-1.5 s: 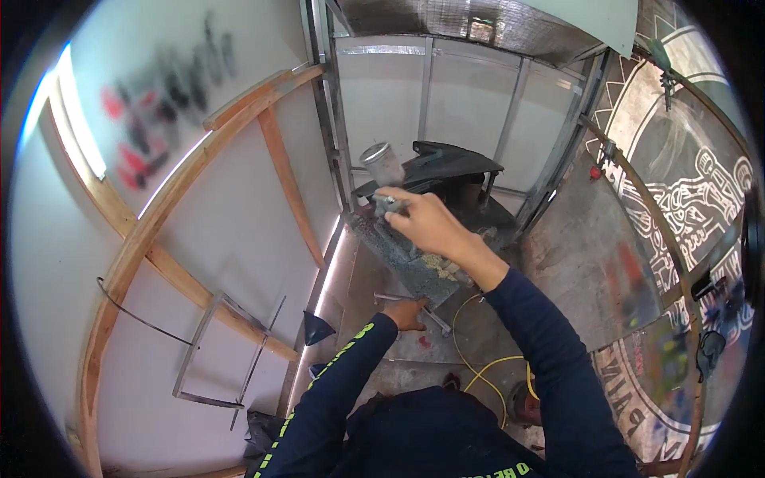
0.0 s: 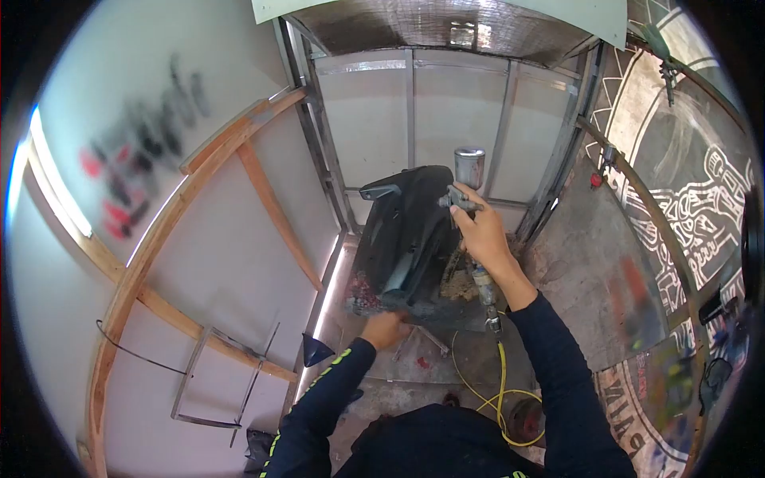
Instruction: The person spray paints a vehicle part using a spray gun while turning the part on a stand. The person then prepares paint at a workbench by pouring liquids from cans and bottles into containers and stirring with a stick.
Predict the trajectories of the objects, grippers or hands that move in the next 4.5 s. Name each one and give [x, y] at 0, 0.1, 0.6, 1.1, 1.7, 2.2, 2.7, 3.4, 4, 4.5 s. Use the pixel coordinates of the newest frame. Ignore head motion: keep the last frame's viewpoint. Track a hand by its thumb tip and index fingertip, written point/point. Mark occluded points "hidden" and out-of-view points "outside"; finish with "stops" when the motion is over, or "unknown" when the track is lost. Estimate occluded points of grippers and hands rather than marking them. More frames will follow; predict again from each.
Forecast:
metal spray gun with yellow hose: [463, 196] [452, 192] [429, 198] [431, 218] [425, 247] [442, 205] [430, 270] [405, 255] [456, 284] [480, 281]
dark grey vehicle fairing panel: [418, 233] [420, 232] [418, 229] [440, 225] [445, 218] [440, 217] [442, 215] [435, 210] [428, 212] [424, 216]
left hand: [406, 331]/[406, 311] [384, 323]/[385, 301] [379, 336]/[387, 304] [397, 335]/[408, 305] [411, 337]/[414, 302] [416, 335]/[415, 302] [429, 338]/[430, 307] [381, 333]/[383, 301] [396, 343]/[402, 313] [409, 352]/[414, 324]
right hand: [455, 206]/[456, 185] [444, 202]/[444, 182] [418, 208]/[421, 188] [428, 231]/[428, 208] [425, 264]/[418, 240] [438, 216]/[435, 193] [433, 287]/[423, 264] [409, 271]/[398, 243] [456, 302]/[450, 272] [471, 298]/[477, 267]

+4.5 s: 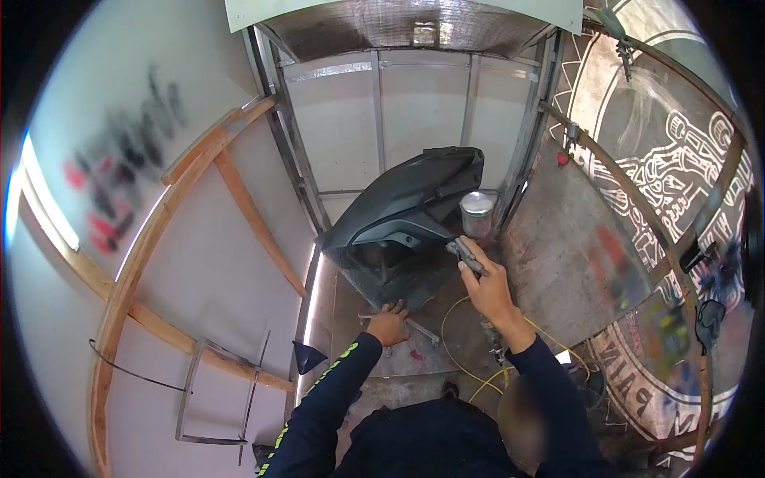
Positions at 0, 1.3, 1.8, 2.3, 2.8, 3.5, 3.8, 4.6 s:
metal spray gun with yellow hose: [469, 247] [465, 249] [500, 240] [485, 164] [501, 158] [450, 156] [493, 159] [462, 175]
paint-stained swivel stand: [400, 264] [406, 265] [413, 263] [419, 261] [419, 259] [411, 263] stops
left hand: [406, 336]/[407, 308] [438, 325]/[435, 303] [421, 317]/[411, 301] [414, 315]/[403, 300] [415, 314]/[406, 300] [411, 316]/[402, 302] [405, 314]/[396, 300] [405, 315]/[396, 301]
right hand: [463, 264]/[465, 235] [464, 265]/[460, 237] [497, 251]/[496, 231] [480, 171]/[475, 155] [495, 161]/[496, 148] [450, 164]/[444, 150] [488, 163]/[487, 147] [462, 182]/[457, 164]

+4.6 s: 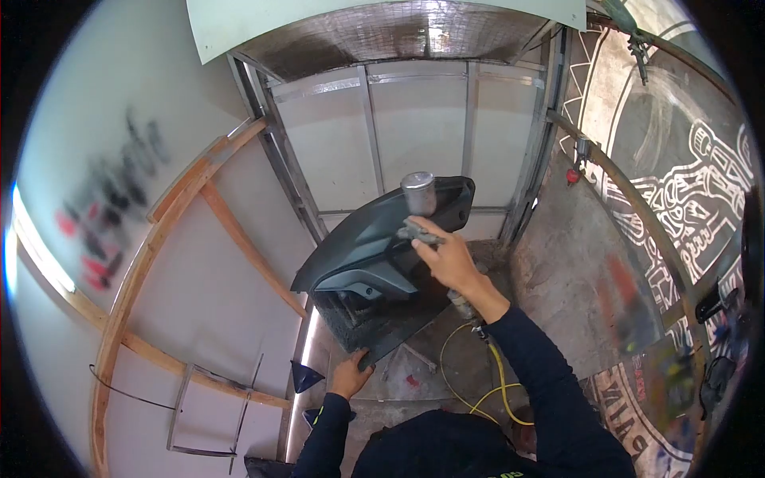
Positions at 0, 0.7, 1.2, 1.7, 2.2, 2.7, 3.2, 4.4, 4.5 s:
metal spray gun with yellow hose: [418, 228] [478, 207] [454, 225] [348, 271] [288, 320] [405, 345] [461, 323] [449, 335] [450, 336]
paint-stained swivel stand: [385, 307] [391, 305] [386, 307] [377, 306] [372, 308] [366, 307] [384, 303] [385, 294] [385, 294]
left hand: [372, 363]/[365, 347] [367, 363]/[358, 343] [363, 361]/[356, 342] [367, 369]/[360, 345] [367, 370]/[366, 344] [354, 369]/[350, 342] [358, 364]/[347, 339] [432, 374]/[427, 350] [420, 372]/[414, 349]
right hand: [417, 239]/[414, 214] [473, 214]/[472, 196] [451, 233]/[450, 212] [345, 287]/[343, 262] [289, 339]/[284, 311] [396, 360]/[405, 331] [453, 338]/[460, 312] [446, 350]/[445, 326] [447, 350]/[446, 326]

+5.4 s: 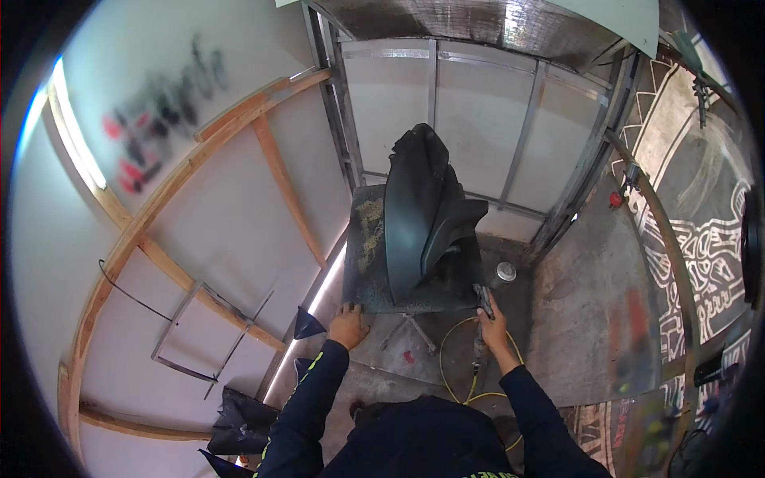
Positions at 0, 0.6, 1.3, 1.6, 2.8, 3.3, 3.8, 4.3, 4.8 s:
metal spray gun with yellow hose: [488, 298] [490, 298] [490, 295] [485, 298] [455, 315] [460, 313] [473, 306] [477, 303] [469, 308]
left hand: [366, 327]/[358, 304] [370, 330]/[361, 306] [370, 331]/[363, 307] [366, 329]/[359, 304] [337, 311]/[338, 284] [343, 311]/[341, 286] [353, 323]/[348, 296] [358, 325]/[352, 300] [351, 317]/[345, 291]
right hand: [479, 306]/[488, 285] [481, 308]/[488, 285] [481, 307]/[489, 284] [477, 309]/[487, 285] [446, 326]/[460, 305] [452, 323]/[464, 300] [464, 316]/[476, 294] [468, 313]/[480, 291] [458, 319]/[471, 297]

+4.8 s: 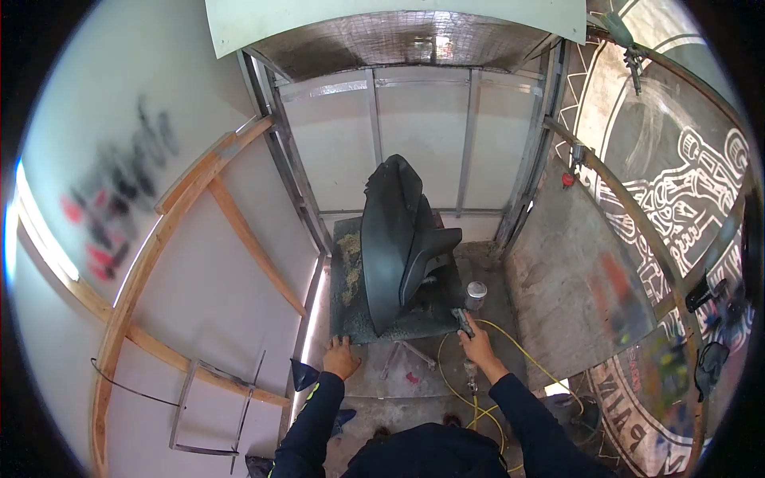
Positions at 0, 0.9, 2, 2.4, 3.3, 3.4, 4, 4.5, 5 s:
metal spray gun with yellow hose: [466, 318] [471, 313] [471, 313] [471, 314] [472, 314] [471, 314] [463, 275] [446, 270] [454, 266]
left hand: [358, 358]/[346, 335] [363, 361]/[352, 341] [362, 361]/[351, 340] [363, 360]/[351, 341] [363, 360]/[351, 339] [365, 360]/[350, 339] [403, 361]/[396, 344] [443, 324]/[444, 319] [446, 322]/[449, 316]
right hand: [459, 330]/[465, 307] [464, 325]/[471, 302] [464, 327]/[470, 304] [464, 326]/[471, 304] [464, 324]/[471, 302] [465, 326]/[470, 304] [463, 289]/[464, 266] [448, 282]/[443, 260] [456, 279]/[454, 255]

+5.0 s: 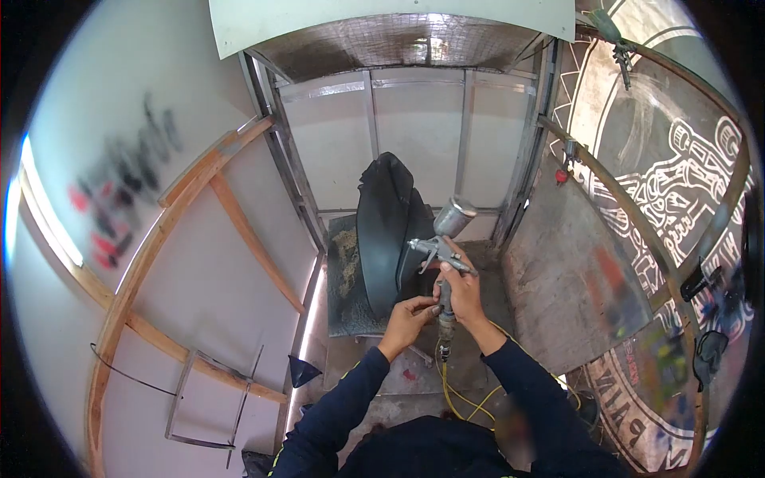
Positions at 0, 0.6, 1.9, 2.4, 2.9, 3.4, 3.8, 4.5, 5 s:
metal spray gun with yellow hose: [442, 250] [520, 215] [397, 168] [410, 174] [469, 186] [447, 178] [363, 169] [475, 190] [499, 205]
dark grey vehicle fairing panel: [391, 233] [392, 233] [372, 216] [368, 217] [378, 218] [374, 217] [368, 216] [380, 216] [387, 221]
left hand: [437, 306]/[440, 301] [338, 294]/[335, 289] [350, 314]/[346, 284] [345, 323]/[345, 312] [349, 325]/[352, 308] [349, 324]/[351, 309] [348, 323]/[350, 309] [346, 316]/[344, 306] [347, 310]/[337, 291]
right hand: [444, 261]/[443, 239] [522, 223]/[516, 220] [390, 168]/[392, 161] [402, 176]/[404, 170] [461, 187]/[467, 195] [437, 182]/[443, 191] [353, 173]/[362, 181] [469, 189]/[475, 202] [497, 212]/[496, 210]

